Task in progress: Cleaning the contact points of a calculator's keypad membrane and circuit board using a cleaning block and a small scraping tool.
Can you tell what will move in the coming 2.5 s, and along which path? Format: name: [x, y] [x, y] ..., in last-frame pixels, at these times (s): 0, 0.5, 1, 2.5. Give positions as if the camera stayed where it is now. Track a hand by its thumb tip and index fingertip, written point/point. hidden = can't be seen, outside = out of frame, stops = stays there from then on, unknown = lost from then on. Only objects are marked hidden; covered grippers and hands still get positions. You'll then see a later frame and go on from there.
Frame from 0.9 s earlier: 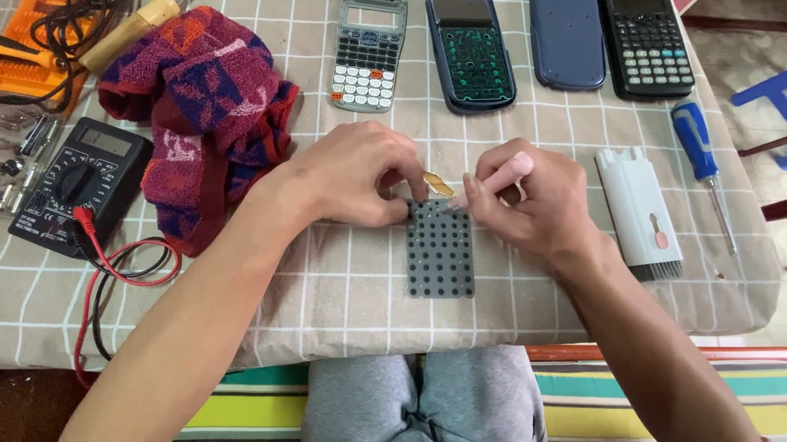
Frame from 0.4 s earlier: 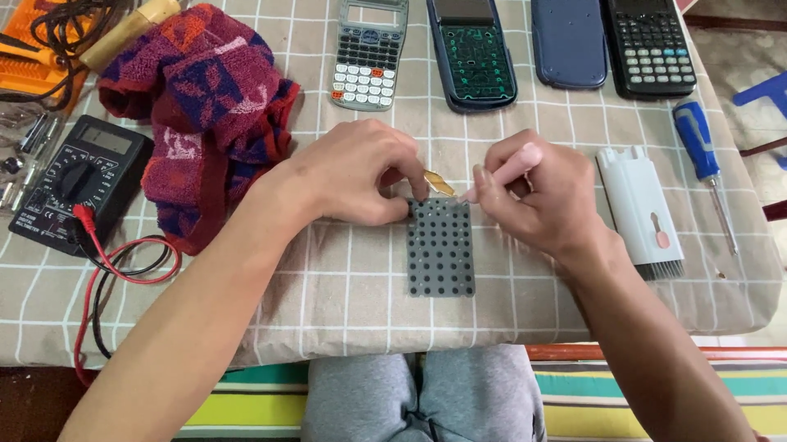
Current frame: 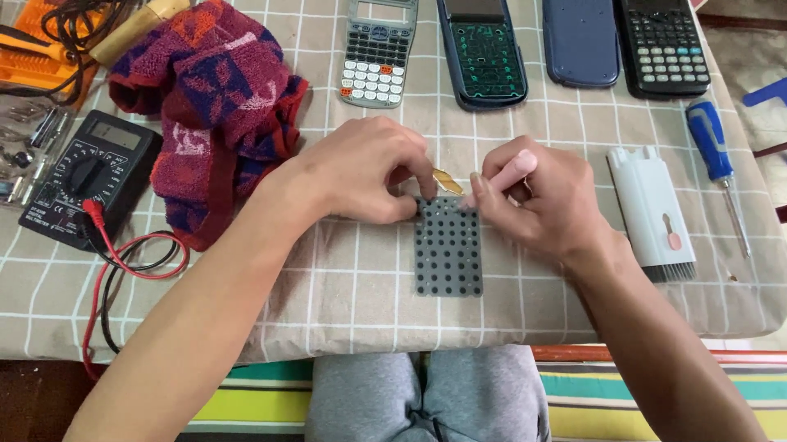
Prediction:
right hand: [478, 174]/[488, 192] [495, 166]/[502, 183] [494, 157]/[500, 181] [487, 174]/[497, 183]

